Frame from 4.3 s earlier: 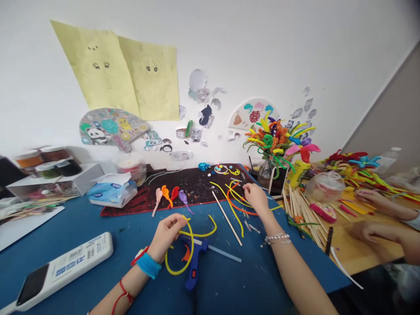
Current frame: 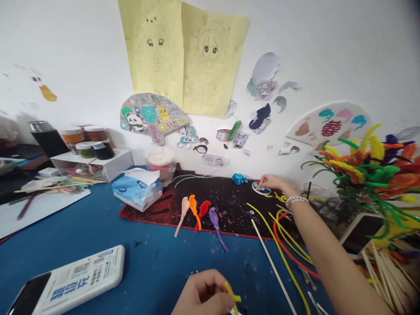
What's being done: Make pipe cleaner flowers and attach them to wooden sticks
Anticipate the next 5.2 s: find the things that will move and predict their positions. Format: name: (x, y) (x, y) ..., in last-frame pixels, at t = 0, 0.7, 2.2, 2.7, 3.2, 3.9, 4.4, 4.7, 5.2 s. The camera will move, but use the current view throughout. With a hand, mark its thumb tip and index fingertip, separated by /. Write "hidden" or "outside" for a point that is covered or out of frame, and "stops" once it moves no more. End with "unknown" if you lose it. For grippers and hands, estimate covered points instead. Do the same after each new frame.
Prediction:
yellow pipe cleaner petal piece: (233, 299) outside outside outside outside outside (251, 256) (242, 235) (240, 230)
curved yellow pipe cleaner: hidden outside outside outside outside outside (259, 295) (253, 274) (247, 250)
left hand: (238, 301)/(230, 302) (226, 288)/(222, 293) (267, 255)/(264, 254) (258, 282)/(252, 282) (263, 269)/(264, 262) (276, 260)/(269, 263) (235, 215)/(235, 219) unknown
right hand: (259, 187)/(262, 185) (263, 189)/(260, 190) (271, 267)/(267, 258) (260, 287)/(259, 272) (271, 265)/(264, 247) (269, 267)/(262, 258) (264, 296)/(264, 309) (266, 268)/(261, 275) (269, 256)/(261, 248)

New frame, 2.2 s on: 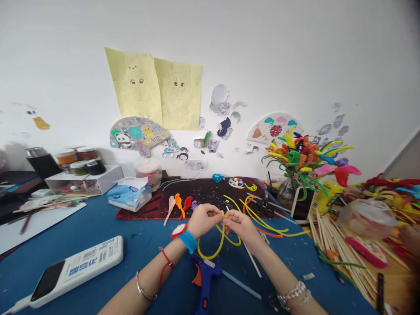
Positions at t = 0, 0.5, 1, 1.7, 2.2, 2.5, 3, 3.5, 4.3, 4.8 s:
yellow pipe cleaner petal piece: (211, 255) (204, 281) (231, 275) (232, 272) (210, 217) (207, 208) (208, 207) (206, 208) (207, 210) (211, 207)
curved yellow pipe cleaner: (230, 242) (212, 243) (220, 238) (221, 231) (205, 224) (205, 219) (205, 211) (204, 212) (202, 210) (204, 208)
left hand: (222, 216)/(222, 218) (215, 232)/(214, 235) (217, 223)/(219, 220) (224, 215)/(221, 219) (201, 195)/(201, 198) unknown
right hand: (223, 221)/(224, 219) (216, 233)/(218, 228) (224, 221)/(223, 214) (222, 222)/(221, 221) (216, 234)/(218, 245) (221, 223)/(220, 230) (225, 219)/(223, 217) (224, 220)/(222, 217) (221, 223)/(218, 218) (218, 225)/(215, 227)

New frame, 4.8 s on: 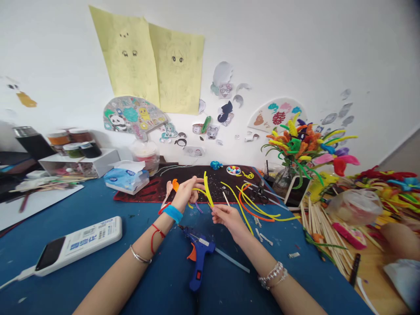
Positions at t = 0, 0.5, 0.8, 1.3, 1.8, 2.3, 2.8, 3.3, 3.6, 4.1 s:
yellow pipe cleaner petal piece: (208, 192) (206, 196) (203, 198) (198, 206) (204, 162) (210, 154) (210, 163) (209, 167) (210, 164) (208, 163)
curved yellow pipe cleaner: (200, 192) (192, 210) (186, 208) (199, 213) stops
left hand: (198, 177)/(205, 182) (206, 188)/(208, 194) (204, 189)/(203, 194) (198, 194)/(201, 195) (205, 145)/(209, 148) (204, 129)/(208, 129) (207, 134)/(208, 130) (204, 134)/(205, 139) (202, 135)/(207, 146) (201, 134)/(206, 137)
right hand: (214, 208)/(211, 210) (209, 213)/(207, 214) (207, 214)/(206, 217) (208, 213)/(205, 214) (215, 173)/(211, 174) (222, 178)/(209, 174) (223, 180)/(209, 175) (221, 182)/(209, 179) (225, 183)/(214, 178) (224, 185)/(213, 179)

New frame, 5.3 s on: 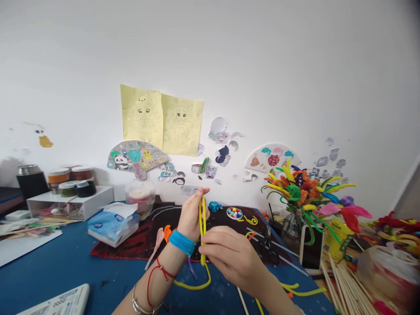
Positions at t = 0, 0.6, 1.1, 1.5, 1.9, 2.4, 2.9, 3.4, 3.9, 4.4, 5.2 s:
yellow pipe cleaner petal piece: (203, 226) (204, 227) (202, 225) (202, 222) (203, 228) (222, 222) (233, 222) (234, 227) (232, 228) (230, 227) (248, 217)
left hand: (203, 188)/(210, 189) (208, 193)/(210, 197) (202, 194)/(205, 194) (206, 190)/(207, 187) (212, 195)/(215, 194) (219, 199)/(226, 199) (236, 214)/(242, 207) (235, 213)/(240, 223) (232, 213)/(234, 223) (231, 212)/(234, 224) (247, 231)/(255, 230)
right hand: (210, 253)/(199, 253) (208, 260)/(200, 257) (206, 254)/(197, 249) (209, 255)/(197, 251) (210, 254)/(200, 249) (237, 218)/(232, 215) (239, 214)/(236, 210) (238, 215)/(236, 210) (236, 216)/(234, 211) (235, 215)/(229, 210) (256, 205)/(253, 204)

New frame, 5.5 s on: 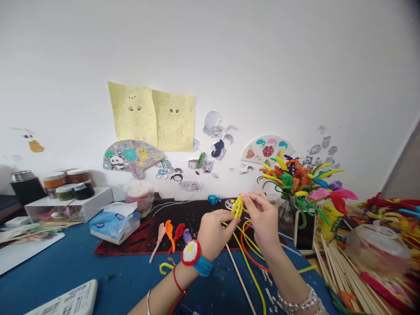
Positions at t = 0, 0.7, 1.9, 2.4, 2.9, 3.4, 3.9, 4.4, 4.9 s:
yellow pipe cleaner petal piece: (238, 208) (237, 207) (234, 210) (234, 208) (236, 208) (231, 205) (208, 194) (223, 206) (217, 213)
left hand: (240, 219)/(245, 223) (238, 218)/(237, 221) (241, 217)/(243, 223) (240, 217)/(235, 228) (237, 218)/(235, 233) (233, 211)/(235, 219) (215, 202)/(214, 200) (220, 208)/(221, 210) (215, 215)/(214, 216)
right hand: (245, 197)/(241, 198) (245, 196)/(243, 197) (240, 199)/(237, 200) (240, 199)/(237, 200) (241, 198)/(238, 199) (235, 200)/(232, 201) (247, 228)/(249, 230) unknown

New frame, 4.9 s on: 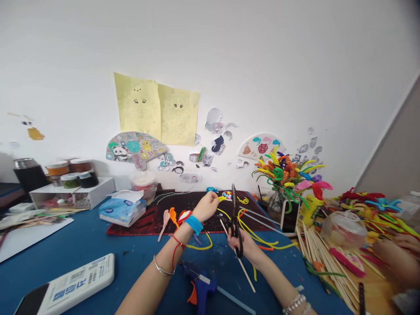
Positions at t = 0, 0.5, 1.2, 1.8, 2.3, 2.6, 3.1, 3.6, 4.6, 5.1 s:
yellow pipe cleaner petal piece: (220, 199) (214, 194) (210, 195) (211, 197) (213, 198) (215, 194) (216, 196) (223, 201) (223, 208) (227, 202)
black-handled scissors: (235, 223) (224, 232) (223, 232) (223, 232) (224, 232) (225, 230) (225, 231) (230, 231) (244, 221) (249, 217)
left hand: (219, 200)/(217, 201) (215, 194)/(214, 195) (212, 194)/(211, 199) (214, 198)/(214, 200) (215, 196)/(216, 200) (217, 196)/(220, 202) (216, 196)/(222, 200) (222, 204)/(222, 209) (220, 209)/(218, 212) (226, 208)/(223, 210)
right hand: (231, 237)/(230, 235) (232, 251)/(221, 255) (229, 248)/(220, 256) (230, 250)/(220, 258) (230, 246)/(220, 256) (233, 243)/(221, 255) (234, 241)/(223, 256) (238, 239)/(225, 250) (245, 230)/(238, 240) (250, 226)/(253, 222)

